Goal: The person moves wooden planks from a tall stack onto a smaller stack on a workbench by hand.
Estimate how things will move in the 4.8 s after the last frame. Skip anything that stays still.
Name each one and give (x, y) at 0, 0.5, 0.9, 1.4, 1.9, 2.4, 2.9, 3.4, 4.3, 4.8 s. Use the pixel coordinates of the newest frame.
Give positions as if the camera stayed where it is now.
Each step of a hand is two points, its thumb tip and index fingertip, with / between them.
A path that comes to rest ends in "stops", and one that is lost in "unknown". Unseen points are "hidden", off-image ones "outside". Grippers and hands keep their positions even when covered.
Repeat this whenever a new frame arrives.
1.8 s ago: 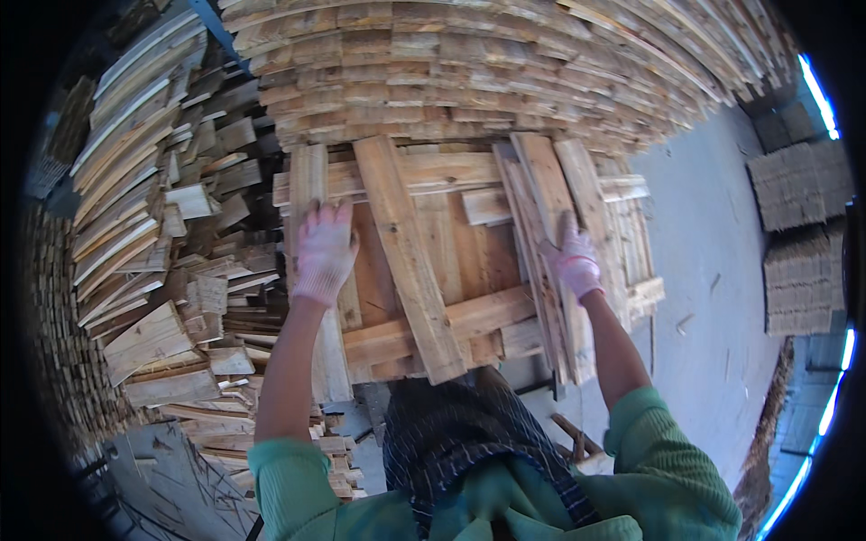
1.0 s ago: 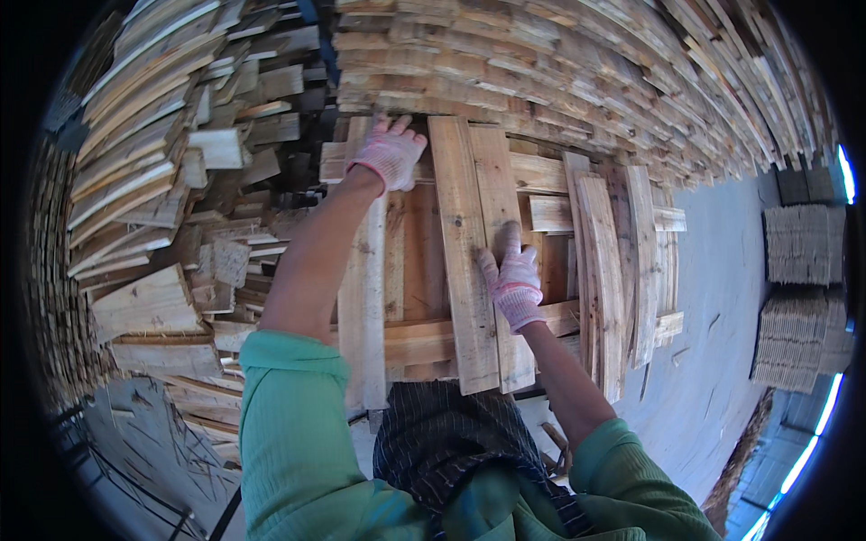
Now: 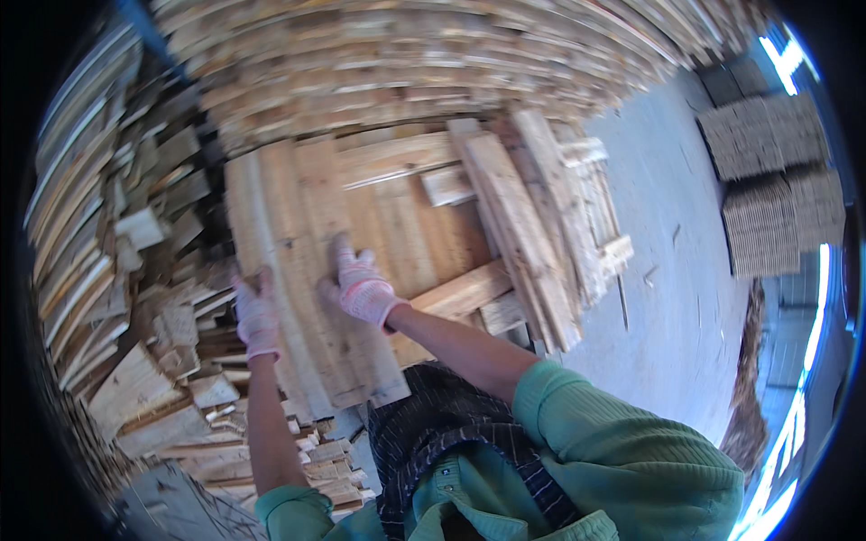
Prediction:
greyish wooden plank: (503, 237) (496, 234) (491, 229) (510, 236) (402, 256) (379, 266) (379, 266) (379, 266) (379, 266) hidden
plank with dark speckles: (525, 241) (536, 241) (558, 207) (581, 214) (459, 242) (418, 262) (424, 259) stops
light brown planks: hidden hidden hidden hidden (541, 226) (541, 226) (541, 226) (521, 237) (456, 254) (470, 255)
narrow pale plank: (562, 203) (562, 203) (562, 203) (562, 203) (562, 203) (562, 203) (577, 221) (597, 225) (478, 231) (512, 225)
left hand: (266, 270)/(233, 269) (497, 230)/(455, 215) (513, 228)/(462, 202) (539, 228)/(494, 196) (419, 264)/(377, 231) (263, 305)/(243, 313) (490, 261)/(468, 231) (543, 232)/(500, 203) (457, 256)/(431, 234) (432, 324)/(391, 298)
right hand: (332, 278)/(351, 236) (515, 238)/(528, 200) (550, 227)/(562, 180) (570, 212)/(584, 173) (438, 241)/(467, 193) (393, 252)/(425, 205) (559, 222)/(574, 187) (596, 212)/(602, 189) (452, 239)/(471, 191) (507, 208)/(511, 173)

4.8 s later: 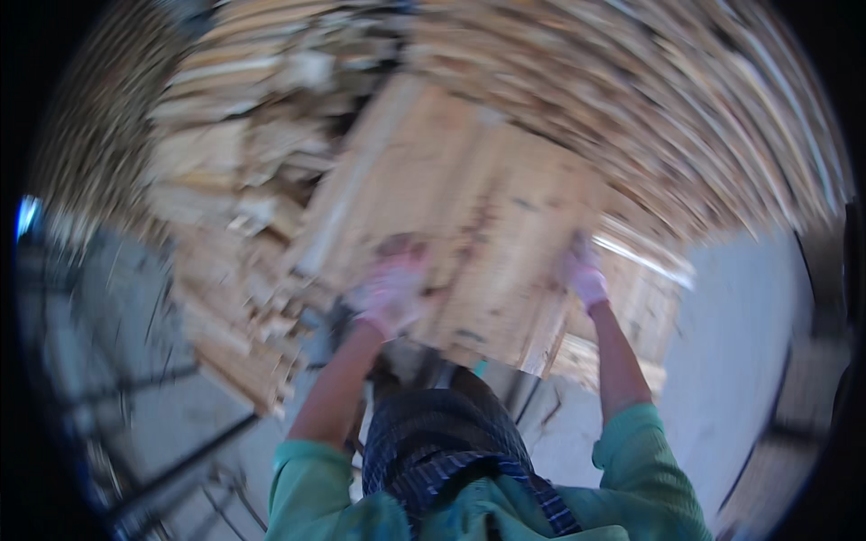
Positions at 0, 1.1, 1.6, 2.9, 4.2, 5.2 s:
bundle of long planks: hidden (213, 313) (221, 327) (258, 364) (184, 329) (623, 285)
left hand: (442, 289)/(427, 243) (235, 352)/(239, 361) (228, 341)/(240, 355) (277, 393)/(300, 385) (216, 446)/(226, 417) (617, 343)/(587, 304)
right hand: (571, 259)/(591, 234) (241, 312)/(257, 307) (251, 313)/(263, 309) (297, 338)/(304, 335) (228, 304)/(219, 310) (635, 316)/(664, 296)

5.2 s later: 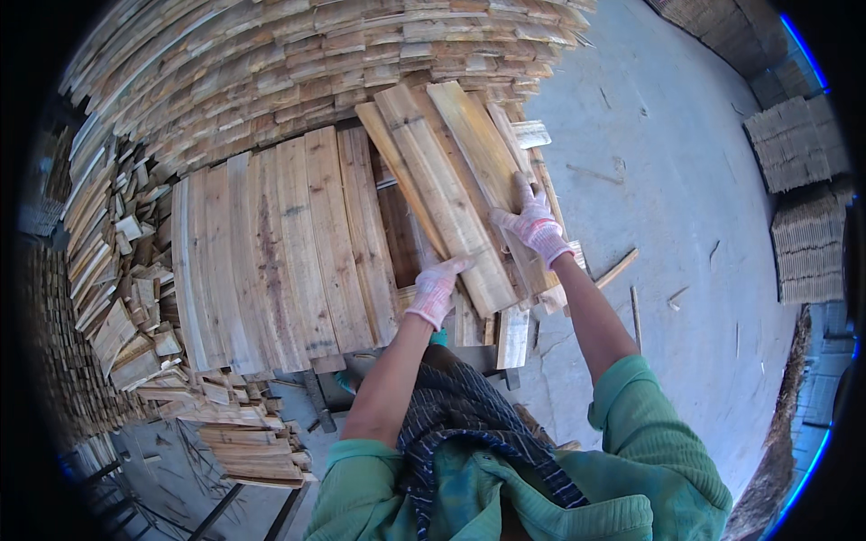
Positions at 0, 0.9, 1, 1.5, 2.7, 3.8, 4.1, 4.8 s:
bundle of long planks: (453, 196) (339, 244) (336, 244) (337, 239) (336, 231) stops
orange-edged planks: hidden (260, 268) (255, 269) (225, 279) (259, 412) (280, 387) (276, 365) (229, 331)
smooth pinkish plank: hidden hidden hidden hidden (265, 231) (237, 179) stops
left hand: (473, 260)/(433, 238) (285, 328)/(255, 316) (282, 329)/(252, 317) (255, 351)/(225, 340) (245, 409)/(253, 401) (273, 383)/(289, 376) (269, 354)/(280, 355) (235, 355)/(232, 345)
right hand: (488, 217)/(518, 172) (356, 264)/(367, 234) (353, 266)/(363, 236) (276, 287)/(289, 244) (306, 253)/(278, 231) (265, 187)/(241, 180) (240, 203)/(214, 202) (298, 324)/(269, 310)

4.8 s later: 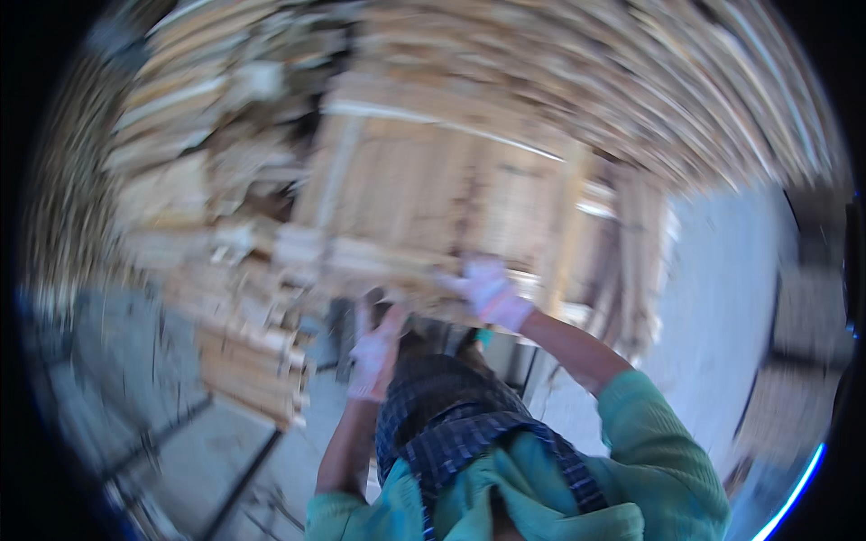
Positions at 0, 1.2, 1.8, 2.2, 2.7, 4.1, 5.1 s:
orange-edged planks: (392, 270) (459, 283) (459, 283) (459, 283) (459, 283) (459, 283) hidden
yellowish plank with grey marks: hidden (620, 262) (573, 265) (599, 266) (581, 262) (608, 256) hidden
pale plank with grey stripe: hidden (653, 311) (633, 279) (658, 303) (643, 321) (652, 292) hidden
left hand: (401, 305)/(384, 287) (647, 282)/(630, 234) (599, 254)/(586, 217) (628, 280)/(618, 231) (601, 276)/(611, 235) (521, 246)/(501, 217) (311, 398)/(319, 399)
right hand: (464, 297)/(444, 270) (634, 320)/(640, 299) (633, 275)/(643, 266) (647, 291)/(671, 279) (629, 318)/(659, 304) (650, 284)/(667, 265) (314, 401)/(306, 387)

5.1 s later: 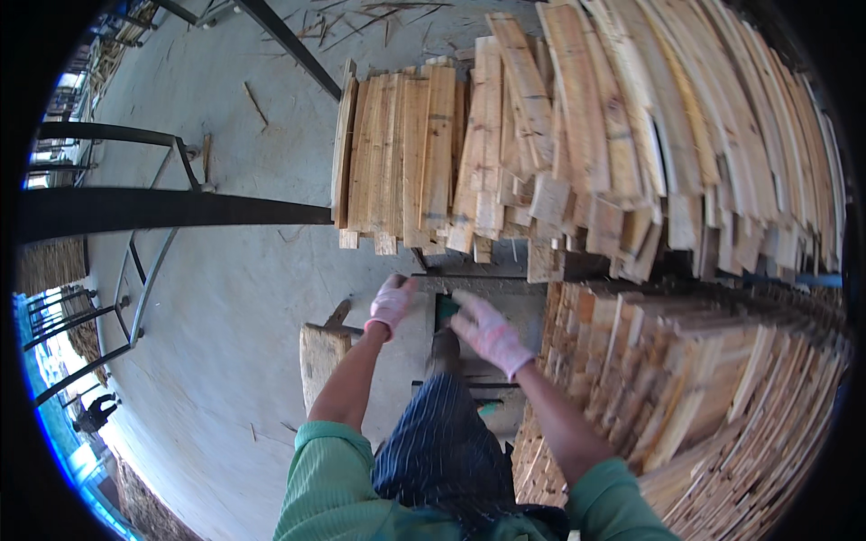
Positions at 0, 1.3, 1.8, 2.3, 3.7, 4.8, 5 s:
bundle of mixed planks: (440, 149) (400, 152) (406, 190) (405, 226) outside (696, 522) (714, 492)
pale plank with blue marks: hidden (437, 155) (461, 214) (464, 269) (660, 526) outside (600, 529)
left hand: (415, 277)/(409, 281) (411, 208)/(418, 224) (435, 302)/(434, 305) (433, 339)/(415, 309) (670, 434)/(683, 380) (663, 488)/(686, 452) (676, 465)/(702, 438)
right hand: (454, 321)/(460, 293) (438, 174)/(438, 176) (471, 250)/(470, 257) (466, 292)/(452, 295) (624, 536)/(622, 524) (579, 540)/outside (597, 524)/(603, 529)

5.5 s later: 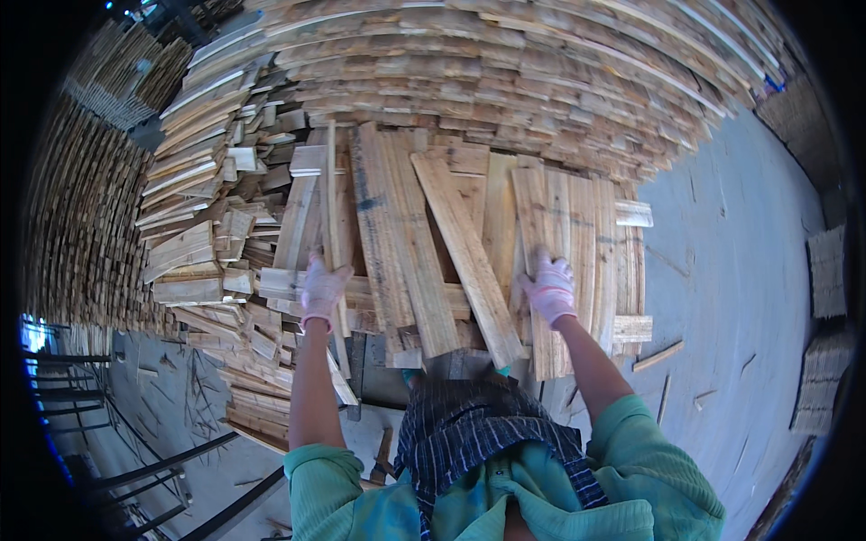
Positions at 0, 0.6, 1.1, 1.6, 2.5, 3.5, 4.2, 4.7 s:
bundle of mixed planks: (332, 250) (353, 246) (393, 226) (373, 248) (362, 242) (328, 247) (333, 240) (318, 243)
smooth tan plank: (468, 257) (484, 256) (632, 285) (625, 267) (633, 266) (639, 266) (648, 282) (648, 282)
streaked wooden plank: (417, 243) (417, 243) (417, 243) (417, 243) (417, 243) (417, 243) (405, 240) (485, 258)
left hand: (349, 270)/(316, 255) (372, 264)/(342, 239) (443, 282)/(414, 237) (400, 248)/(360, 231) (372, 244)/(334, 215) (347, 250)/(314, 220) (350, 233)/(321, 206) (325, 234)/(298, 208)
right hand: (522, 281)/(543, 250) (471, 265)/(490, 218) (621, 281)/(643, 258) (575, 250)/(586, 232) (618, 278)/(643, 251) (629, 283)/(635, 263) (390, 245)/(411, 207) (475, 278)/(469, 233)

